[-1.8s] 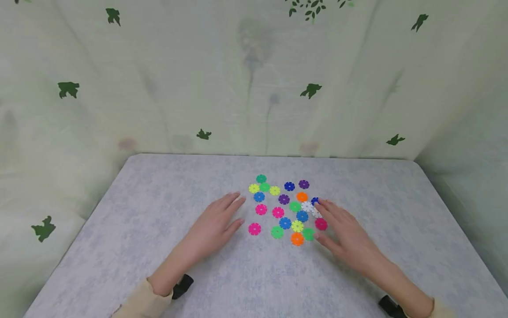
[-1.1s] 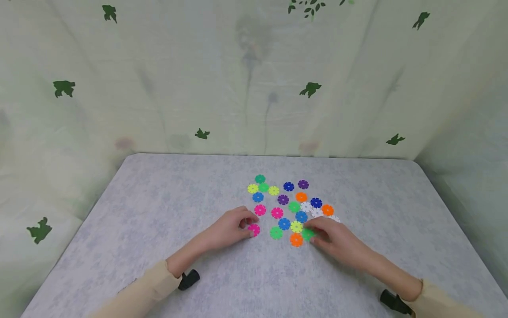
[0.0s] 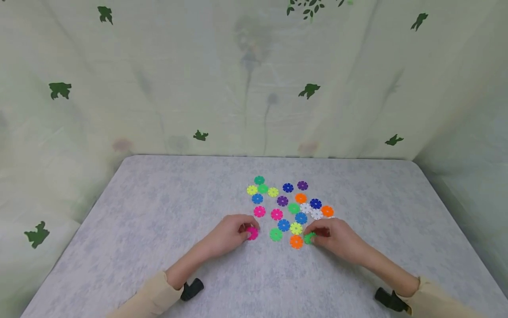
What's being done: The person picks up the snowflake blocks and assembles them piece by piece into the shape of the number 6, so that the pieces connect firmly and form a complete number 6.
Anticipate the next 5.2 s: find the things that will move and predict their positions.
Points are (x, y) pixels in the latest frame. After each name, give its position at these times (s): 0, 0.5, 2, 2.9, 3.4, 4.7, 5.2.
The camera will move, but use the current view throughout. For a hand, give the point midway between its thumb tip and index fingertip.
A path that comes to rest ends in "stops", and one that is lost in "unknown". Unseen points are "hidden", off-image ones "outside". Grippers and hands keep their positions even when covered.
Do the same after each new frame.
pink snowflake block: (252, 233) (252, 230) (274, 248) (271, 250) (266, 245) stops
green snowflake block: (310, 238) (303, 235) (283, 243) (276, 241) (270, 236) stops
left hand: (247, 233) (245, 229) (266, 242) (267, 243) (261, 237) stops
right hand: (301, 238) (295, 233) (277, 242) (284, 236) (289, 239) (290, 242) (287, 234)

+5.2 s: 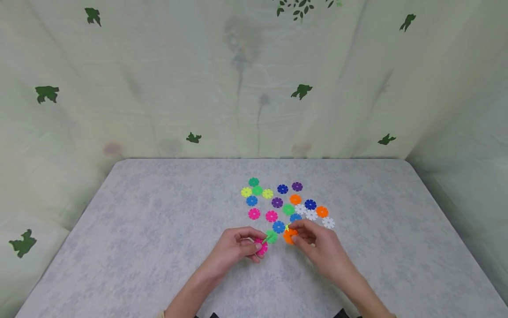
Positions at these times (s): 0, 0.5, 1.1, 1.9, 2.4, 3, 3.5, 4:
pink snowflake block: (261, 248) (264, 251) (264, 257) (264, 267) stops
green snowflake block: (266, 239) (269, 243) (271, 250) (268, 257) (264, 256) stops
orange snowflake block: (291, 236) (286, 232) (279, 242) (274, 246) (267, 245) (265, 243) stops
left hand: (256, 241) (259, 245) (259, 251) (265, 248) (260, 241) stops
right hand: (282, 235) (278, 230) (271, 239) (266, 244) (274, 237) (299, 233) (308, 233) (307, 235)

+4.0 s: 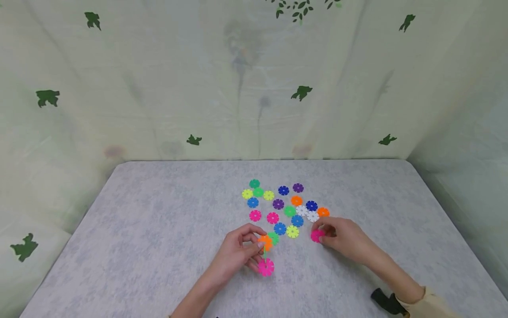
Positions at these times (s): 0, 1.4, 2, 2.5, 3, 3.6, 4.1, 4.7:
pink snowflake block: (266, 267) (268, 272) (265, 277) (265, 280) (256, 264) (254, 261) (255, 263) (257, 267)
green snowflake block: (265, 255) (269, 259) (267, 263) (267, 266) (255, 253) (253, 249) (254, 251) (257, 254)
orange snowflake block: (265, 243) (270, 248) (272, 253) (272, 255) (256, 240) (254, 238) (256, 239) (259, 243)
pink snowflake block: (317, 236) (282, 239) (278, 247) (275, 247) (262, 232) (260, 229) (262, 230) (265, 234)
green snowflake block: (274, 238) (274, 238) (274, 238) (274, 238) (274, 238) (272, 239) (276, 242) (288, 239)
left hand: (259, 240) (264, 243) (265, 246) (265, 247) (252, 234) (249, 231) (250, 234) (254, 237)
right hand: (309, 236) (275, 238) (271, 244) (269, 244) (269, 238) (264, 239) (270, 241) (277, 237)

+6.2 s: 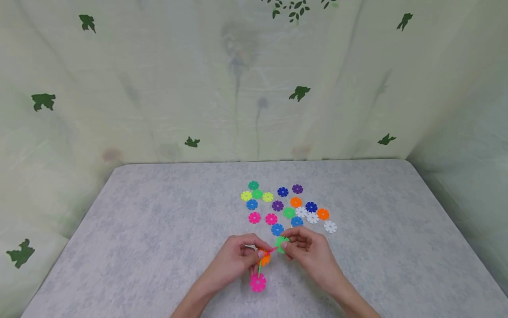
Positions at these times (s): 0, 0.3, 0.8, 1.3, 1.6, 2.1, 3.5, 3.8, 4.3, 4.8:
pink snowflake block: (258, 283) (254, 282) (254, 282) (263, 289) (269, 289) (267, 288) (273, 285) (277, 283) (279, 284) (280, 293)
green snowflake block: (260, 269) (257, 270) (256, 270) (262, 276) (265, 280) (261, 276) (266, 274) (269, 274) (271, 274) (273, 283)
orange snowflake block: (265, 259) (262, 260) (262, 260) (262, 263) (262, 267) (255, 265) (258, 265) (261, 265) (262, 265) (265, 272)
pink snowflake block: (269, 252) (268, 253) (268, 252) (268, 254) (267, 257) (258, 253) (259, 252) (261, 251) (262, 253) (266, 258)
green snowflake block: (281, 244) (280, 247) (279, 247) (275, 244) (270, 246) (260, 241) (260, 240) (261, 240) (263, 240) (267, 246)
yellow snowflake block: (290, 231) (290, 231) (290, 231) (290, 231) (290, 231) (290, 231) (296, 238) (298, 236) (292, 232) (280, 237)
left hand: (261, 251) (259, 253) (260, 252) (264, 246) (263, 249) (254, 238) (253, 238) (254, 238) (257, 238) (261, 243)
right hand: (274, 240) (272, 244) (271, 243) (267, 241) (267, 243) (284, 232) (291, 236) (290, 233) (283, 230) (274, 236)

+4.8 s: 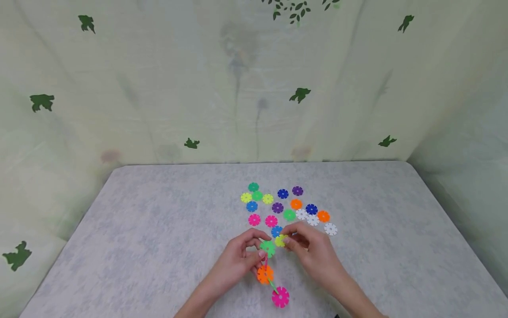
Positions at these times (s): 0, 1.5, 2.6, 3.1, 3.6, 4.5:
pink snowflake block: (280, 297) (292, 303) (283, 292) (282, 290) (283, 291) (279, 294)
green snowflake block: (273, 286) (282, 294) (274, 283) stops
orange snowflake block: (265, 275) (272, 282) (266, 274) stops
yellow snowflake block: (280, 240) (276, 247) (269, 239) stops

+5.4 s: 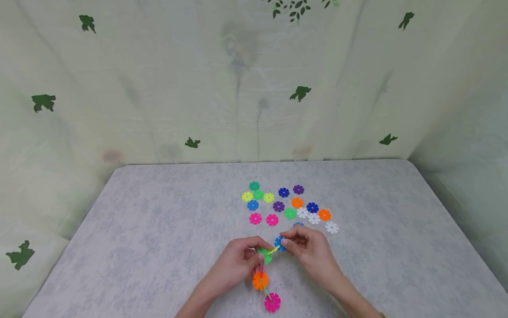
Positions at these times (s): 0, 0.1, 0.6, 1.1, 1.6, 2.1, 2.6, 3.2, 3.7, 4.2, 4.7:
pink snowflake block: (272, 302) (273, 302) (295, 292) (292, 295) (294, 290) (295, 278) (295, 270) (294, 266) (296, 270) (299, 274) (302, 279)
green snowflake block: (267, 292) (267, 292) (286, 287) (282, 291) (284, 288) (286, 279) (285, 272) (286, 269) (286, 273) (289, 276) (291, 281)
orange snowflake block: (260, 280) (261, 280) (276, 281) (271, 285) (272, 287) (275, 278) (274, 271) (275, 271) (276, 274) (278, 276) (280, 281)
pink snowflake block: (262, 268) (262, 267) (273, 268) (267, 276) (265, 276) (268, 270) (266, 264) (267, 264) (268, 268) (270, 270) (273, 275)
green snowflake block: (265, 256) (265, 256) (272, 255) (264, 264) (260, 266) (261, 260) (258, 256) (259, 257) (260, 260) (262, 262) (265, 265)
yellow snowflake block: (273, 251) (273, 251) (276, 246) (267, 255) (262, 254) (260, 249) (258, 247) (257, 246) (259, 248) (261, 251) (266, 255)
blue snowflake block: (280, 244) (280, 243) (280, 235) (271, 244) (264, 243) (260, 238) (258, 236) (256, 235) (259, 238) (260, 240) (265, 245)
white snowflake block: (332, 227) (332, 227) (332, 227) (332, 227) (332, 227) (331, 227) (331, 227) (331, 229) (311, 229) (288, 229) (277, 238)
left hand: (261, 255) (262, 254) (267, 249) (263, 247) (256, 241) (252, 238) (248, 236) (249, 235) (251, 236) (253, 238) (258, 243)
right hand: (274, 241) (274, 239) (275, 233) (267, 243) (274, 241) (309, 234) (326, 225) (323, 228) (303, 226) (281, 227) (271, 234)

